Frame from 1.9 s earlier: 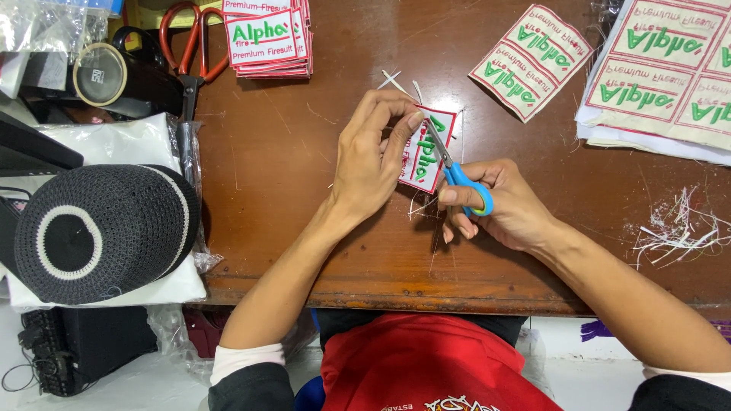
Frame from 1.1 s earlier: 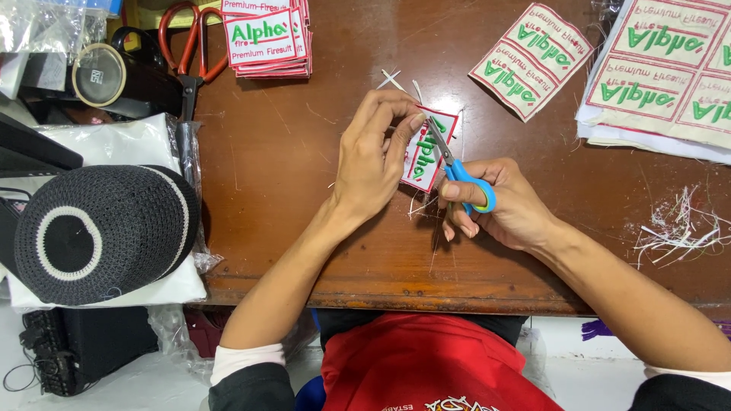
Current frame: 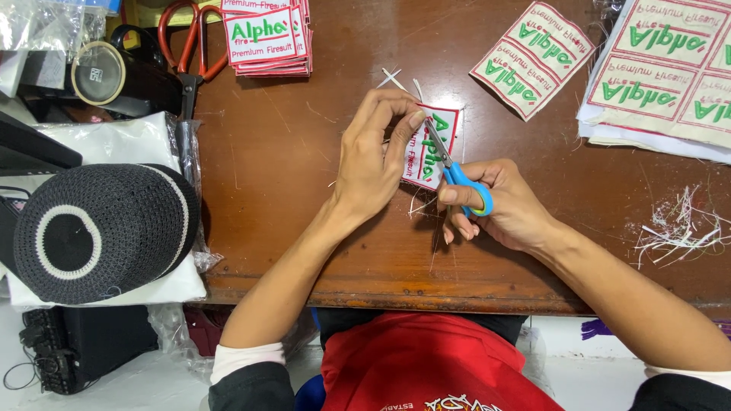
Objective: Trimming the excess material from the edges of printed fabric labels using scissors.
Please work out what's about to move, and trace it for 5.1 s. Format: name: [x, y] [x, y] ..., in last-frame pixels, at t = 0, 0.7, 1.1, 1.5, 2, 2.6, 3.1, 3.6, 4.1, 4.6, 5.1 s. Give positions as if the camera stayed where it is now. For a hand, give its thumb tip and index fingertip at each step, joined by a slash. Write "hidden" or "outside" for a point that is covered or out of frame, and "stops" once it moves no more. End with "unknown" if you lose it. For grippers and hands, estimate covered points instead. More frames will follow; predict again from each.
red-bordered white Alpha label: [429, 147] [427, 139] [440, 153] [454, 144] [438, 166] [432, 180] [432, 181] [432, 183] [430, 186] [425, 124] [445, 133]
blue-handled scissors: [455, 174] [447, 182] [508, 134] [516, 123] [499, 138] [486, 149] [483, 149] [480, 152] [477, 155] [469, 176] [456, 182]
left hand: [416, 113]/[418, 115] [410, 109]/[412, 112] [423, 121]/[426, 122] [400, 141]/[398, 147] [429, 159]/[424, 101] [395, 103]/[409, 136] [422, 170]/[420, 136] [400, 109]/[415, 108] [424, 145]/[422, 119] [402, 116]/[407, 100] [412, 127]/[422, 121]
right hand: [439, 195]/[439, 206] [430, 210]/[437, 215] [454, 155]/[476, 140] [465, 144]/[485, 133] [453, 163]/[469, 147] [446, 175]/[460, 160] [443, 178]/[457, 163] [443, 180]/[453, 164] [440, 182]/[452, 165] [444, 213]/[452, 202] [440, 220]/[449, 221]

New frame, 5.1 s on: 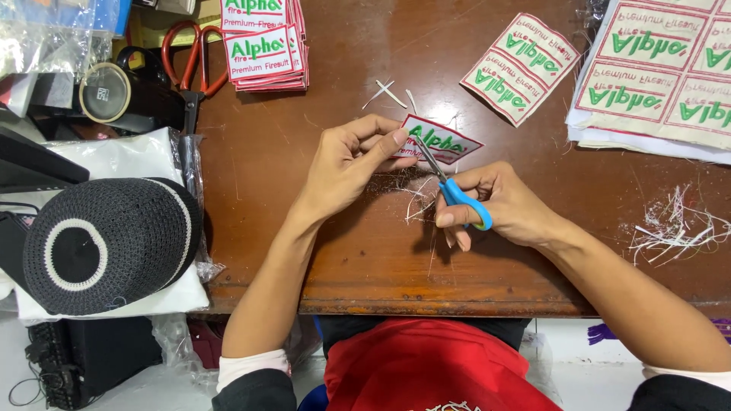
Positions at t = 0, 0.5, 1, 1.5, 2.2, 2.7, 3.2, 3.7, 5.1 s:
blue-handled scissors: [449, 188] [449, 187] [440, 190] [442, 189] [459, 170] [450, 186] [454, 181] [451, 182] [458, 178]
left hand: [404, 136]/[414, 130] [405, 134]/[416, 132] [405, 136]/[414, 137] [408, 139]/[419, 143] [397, 129]/[410, 133] [400, 133]/[409, 130] [400, 132]/[409, 126] [394, 129]/[405, 124] [392, 135]/[399, 117]
right hand: [434, 225]/[443, 226] [435, 217]/[443, 221] [418, 223]/[426, 210] [440, 206]/[455, 192] [432, 188]/[459, 181] [434, 221]/[445, 223] [442, 206]/[447, 216] stops

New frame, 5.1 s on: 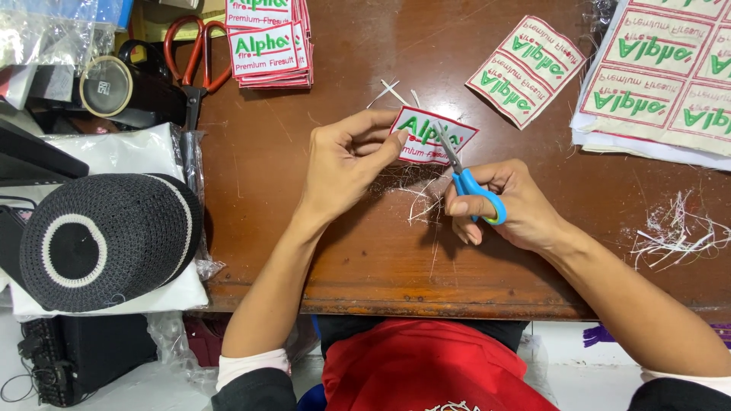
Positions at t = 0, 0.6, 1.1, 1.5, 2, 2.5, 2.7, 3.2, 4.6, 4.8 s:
red-bordered white Alpha label: [431, 136] [422, 147] [428, 147] [426, 147] [425, 150] [427, 145] [424, 147] [447, 165] stops
blue-handled scissors: [464, 179] [463, 184] [470, 172] [457, 184] [468, 173] [465, 178] [514, 157] [501, 149] stops
left hand: [398, 135]/[406, 117] [404, 146]/[408, 137] [411, 133]/[412, 129] [411, 136]/[410, 130] [413, 140]/[416, 134] [415, 125]/[406, 97] [411, 131]/[406, 116] [441, 161]/[444, 139] [438, 164]/[444, 145] [437, 158]/[442, 154]
right hand: [447, 209]/[450, 215] [448, 214]/[453, 220] [449, 208]/[444, 197] [440, 217]/[447, 215] [442, 205]/[444, 201] [439, 208]/[445, 203] [473, 167]/[493, 155] [460, 166]/[479, 144] [460, 164]/[479, 145] [456, 168]/[475, 149]

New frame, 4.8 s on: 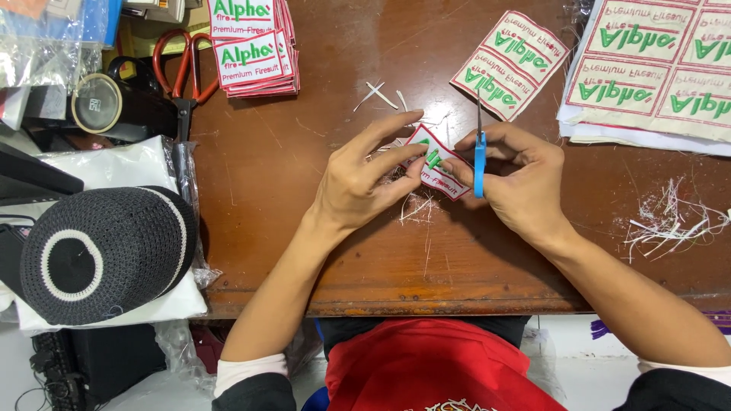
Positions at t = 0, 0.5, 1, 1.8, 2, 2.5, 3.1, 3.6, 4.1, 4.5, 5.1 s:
red-bordered white Alpha label: [436, 162] [440, 167] [419, 145] [423, 142] [416, 135] [446, 143] [442, 146] [438, 121] [454, 138] [451, 146] [447, 143]
blue-handled scissors: [481, 146] [483, 145] [488, 156] [443, 179] [454, 177] [512, 123] [505, 126] [498, 129] [498, 137] [483, 152] [486, 136]
left hand: [421, 158]/[425, 153] [422, 162]/[422, 157] [399, 144]/[396, 138] [400, 140]/[397, 133] [396, 136]/[390, 127] [400, 154]/[402, 145] [389, 161]/[385, 117] [415, 143]/[395, 121] [427, 151]/[426, 133] [425, 150]/[427, 147] [403, 142]/[405, 136]
right hand: [440, 167]/[458, 146] [441, 166]/[458, 144] [438, 184]/[457, 172] [427, 213]/[436, 214] [430, 212]/[438, 207] [467, 141]/[490, 131] [460, 147]/[483, 138] [444, 147]/[463, 133] [448, 153]/[468, 141] [444, 159]/[460, 150] [448, 150]/[463, 139]

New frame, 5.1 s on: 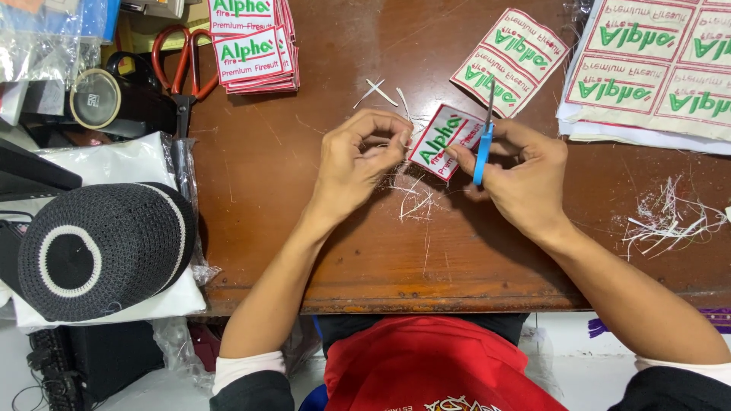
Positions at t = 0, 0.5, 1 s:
blue-handled scissors: [487, 135] [500, 124] [487, 134]
left hand: [403, 141]/[405, 134] [396, 179]/[396, 160] [417, 159]/[419, 128]

